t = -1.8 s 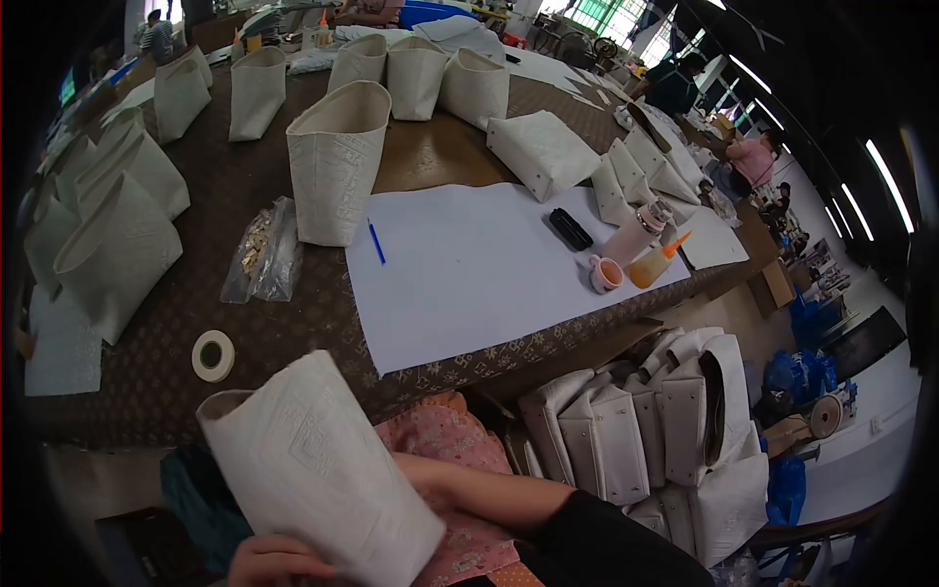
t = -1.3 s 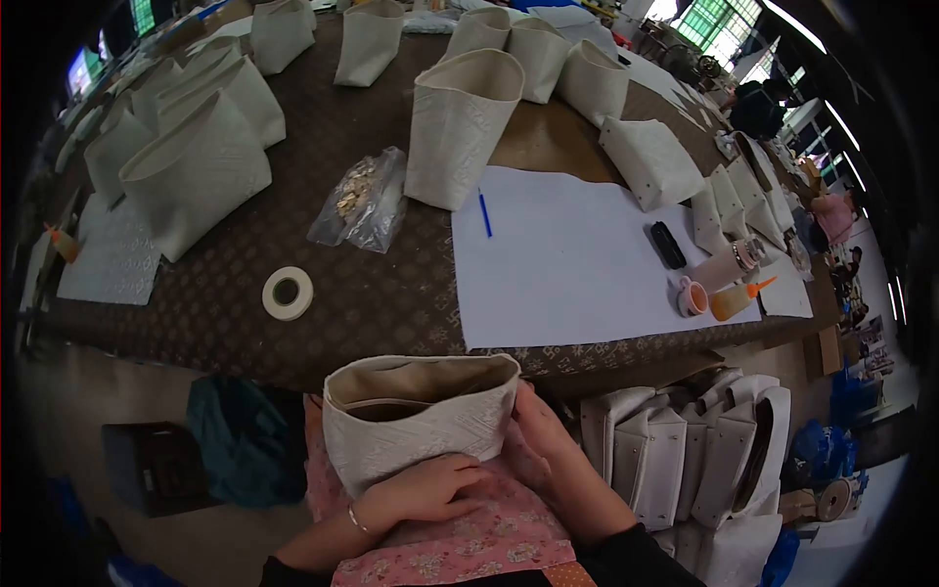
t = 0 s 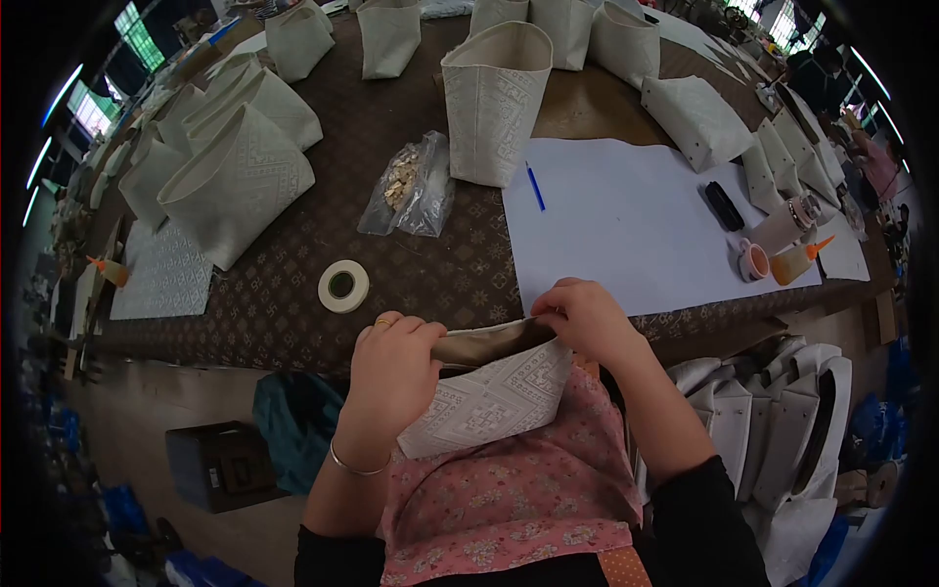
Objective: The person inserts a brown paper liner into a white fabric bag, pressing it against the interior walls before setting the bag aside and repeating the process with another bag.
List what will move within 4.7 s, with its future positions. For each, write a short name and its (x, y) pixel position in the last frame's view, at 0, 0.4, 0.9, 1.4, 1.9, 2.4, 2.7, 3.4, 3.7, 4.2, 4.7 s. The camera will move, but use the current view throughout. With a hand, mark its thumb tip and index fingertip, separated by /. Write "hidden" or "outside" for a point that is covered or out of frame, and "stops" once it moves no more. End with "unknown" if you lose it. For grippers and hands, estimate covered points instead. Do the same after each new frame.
white embossed fabric bag: (484, 387) (487, 385) (489, 388) (490, 388) (484, 391) (478, 393) (476, 395) (472, 397) stops
left hand: (432, 360)/(438, 335) (440, 359)/(440, 338) (451, 355)/(448, 344) (451, 361)/(454, 361) (411, 355)/(437, 319) (400, 358)/(431, 329) (405, 360)/(434, 332) (393, 372)/(417, 338) (390, 372)/(418, 345) (393, 371)/(416, 341) (398, 374)/(414, 341)
right hand: (543, 319)/(539, 315) (541, 318)/(540, 311) (539, 330)/(537, 320) (540, 326)/(535, 317) (522, 331)/(516, 324) (511, 334)/(492, 331) (502, 338)/(486, 336) (473, 345)/(462, 340) (460, 348)/(457, 342) (450, 352)/(446, 345) (433, 357)/(430, 349)

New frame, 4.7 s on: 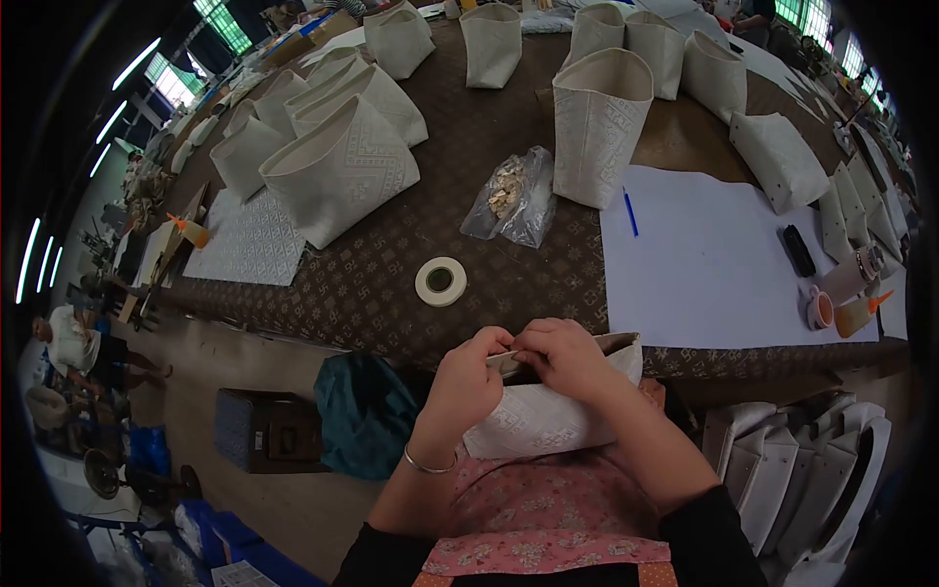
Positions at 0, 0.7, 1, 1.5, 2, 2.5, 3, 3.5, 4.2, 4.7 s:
white embossed fabric bag: (546, 408) (547, 410) (542, 409) (565, 395) (564, 398) (575, 402) (465, 196) (452, 200) stops
left hand: (486, 370)/(506, 341) (485, 371)/(497, 339) (482, 371)/(490, 342) (490, 368)/(491, 354) (472, 370)/(477, 360) (417, 363)/(409, 346) (442, 416)/(434, 409) (425, 450)/(422, 450) (407, 429)/(407, 428) (380, 475)/(383, 471)
right hand: (520, 360)/(519, 352) (499, 372)/(499, 363) (521, 365)/(517, 358) (617, 340)/(617, 337) (640, 394)/(632, 376) (660, 394)/(647, 387) (526, 324)/(514, 307) (486, 347)/(480, 340) (459, 342)/(462, 349) (460, 342)/(463, 348)

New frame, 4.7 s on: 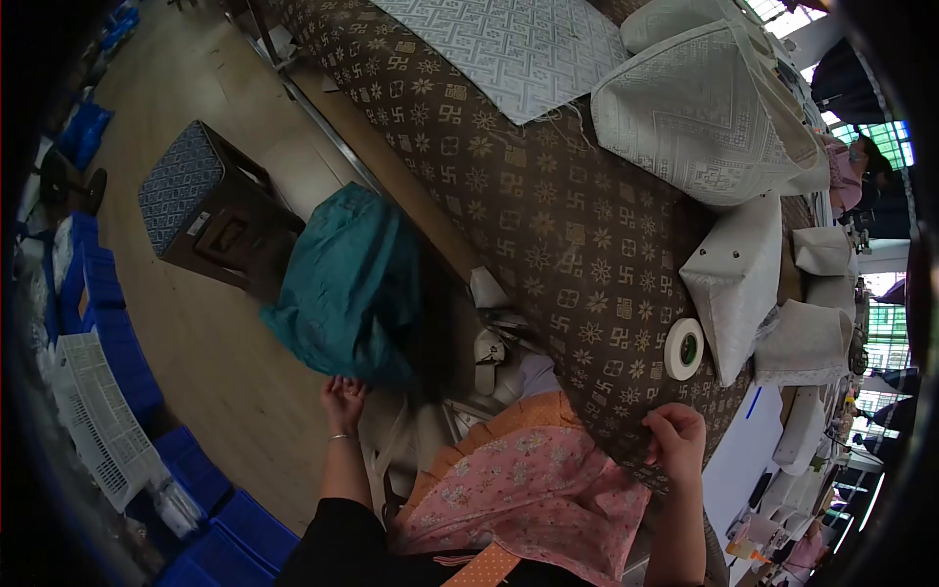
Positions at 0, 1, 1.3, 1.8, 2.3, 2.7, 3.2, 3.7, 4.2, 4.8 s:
teal sack: (345, 286) (350, 276) (352, 272) (375, 275) (367, 273) (372, 274) (356, 304) (357, 297) (368, 299) (375, 310)
left hand: (331, 378)/(338, 375) (339, 331)/(345, 335) (360, 320)/(360, 310) (478, 327)/(476, 310) (383, 272)/(369, 246) (402, 264)/(397, 237) (363, 372)/(362, 359) (329, 325)/(332, 314) (302, 315)/(309, 300) (374, 325)/(366, 312)
right hand: (649, 418)/(645, 425) (652, 410)/(652, 426) (653, 410)/(653, 426) (656, 408)/(656, 426) (656, 409)/(658, 426) (660, 413)/(661, 426) (657, 412)/(656, 423) (654, 402)/(652, 418) stops

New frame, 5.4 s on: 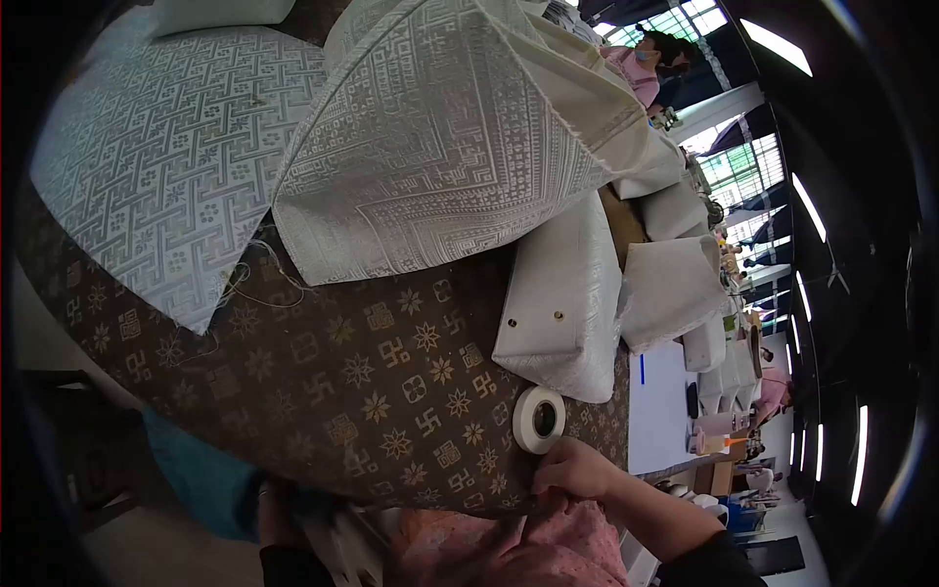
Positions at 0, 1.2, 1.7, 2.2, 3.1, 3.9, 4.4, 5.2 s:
teal sack: (202, 477) (207, 477) (211, 483) (264, 487) stops
stack of brown liners: hidden hidden hidden hidden outside (147, 199) (204, 233) (188, 260)
left hand: (267, 471)/(254, 468) (287, 475)/(278, 473) (288, 474)/(280, 473) (266, 481)/(260, 480) unknown
right hand: (531, 483)/(541, 497) (534, 482)/(542, 495) (531, 483)/(542, 499) (528, 483)/(539, 500) (536, 491)/(530, 499) (561, 482)/(548, 486) (637, 402)/(663, 370) (672, 348)/(667, 343)

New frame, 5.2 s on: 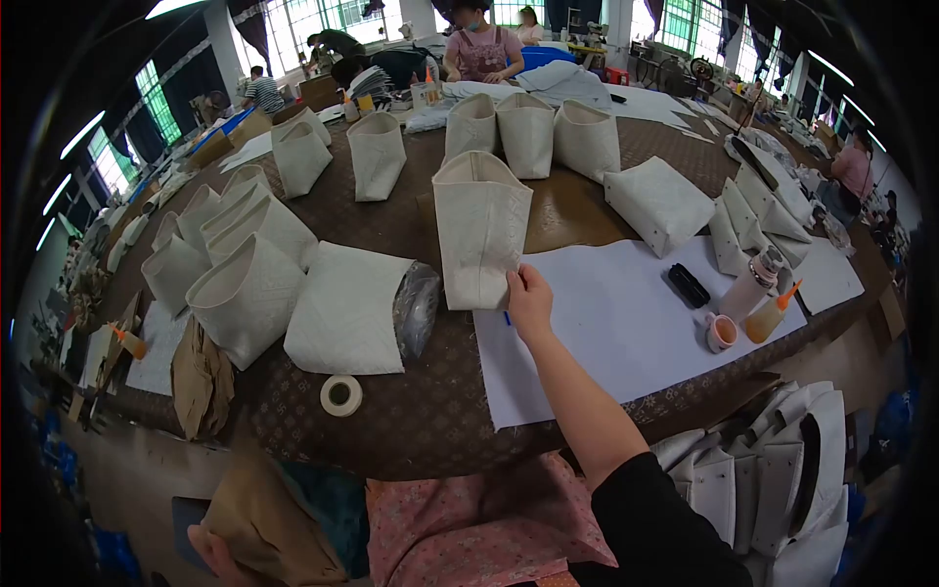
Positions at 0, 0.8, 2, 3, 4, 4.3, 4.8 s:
white embossed fabric bag: (481, 230) (460, 479) (445, 509) (427, 497) (414, 497) (422, 492) (427, 489)
single brown liner: (268, 525) (342, 558) (444, 460) (442, 506) (410, 504) stops
left hand: (206, 526)/(206, 522) (163, 544)/(176, 550) (400, 508)/(399, 501) (385, 516)/(375, 493) (392, 509)/(378, 507) (389, 499)/(386, 491) (374, 487)/(365, 487)
right hand: (506, 275)/(506, 272) (523, 459)/(514, 453) (488, 461)/(462, 437) (404, 512)/(398, 503) (413, 484)/(415, 477) (406, 493)/(385, 482) (391, 479)/(380, 470)

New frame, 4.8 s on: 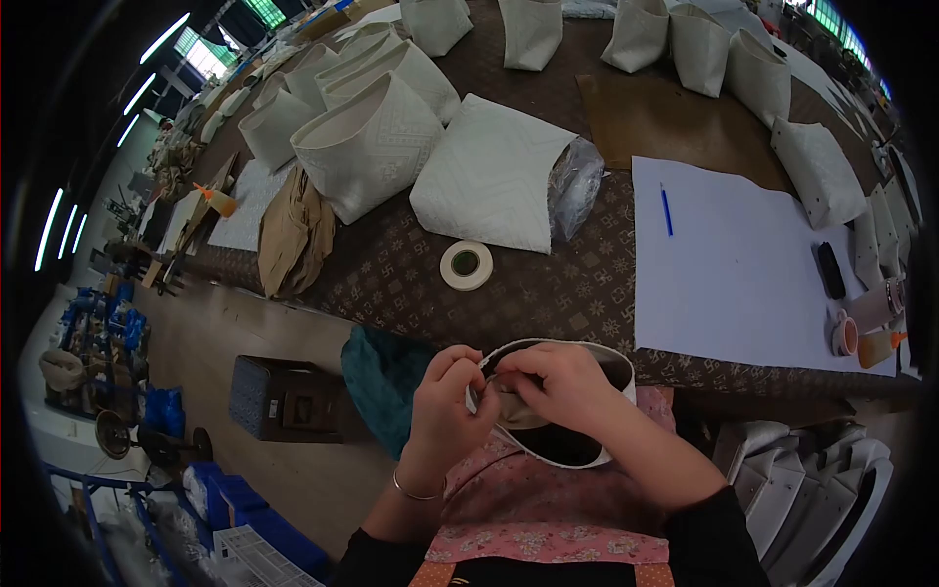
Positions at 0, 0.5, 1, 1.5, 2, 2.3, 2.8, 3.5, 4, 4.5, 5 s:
single brown liner: (528, 411) (525, 413) (526, 414) (529, 409) (529, 408) (532, 402) (533, 398) (534, 398) (523, 412) (516, 422) (516, 430)
left hand: (489, 387)/(480, 385) (482, 391)/(476, 392) (480, 394)/(476, 391) (494, 383)/(499, 368) (495, 376)/(501, 364) (503, 365)/(503, 356) (497, 361)/(500, 359) (500, 371)/(502, 361) (496, 419)/(499, 406) (496, 449)/(500, 432) (491, 443)/(492, 430)
right hand: (512, 381)/(503, 367) (506, 382)/(500, 368) (509, 379)/(514, 357) (534, 370)/(527, 347) (528, 364)/(528, 357) (537, 364)/(534, 349) (544, 359)/(544, 347) (546, 350)/(547, 347) (511, 373)/(501, 362) (496, 401)/(488, 394) (487, 407)/(480, 403)

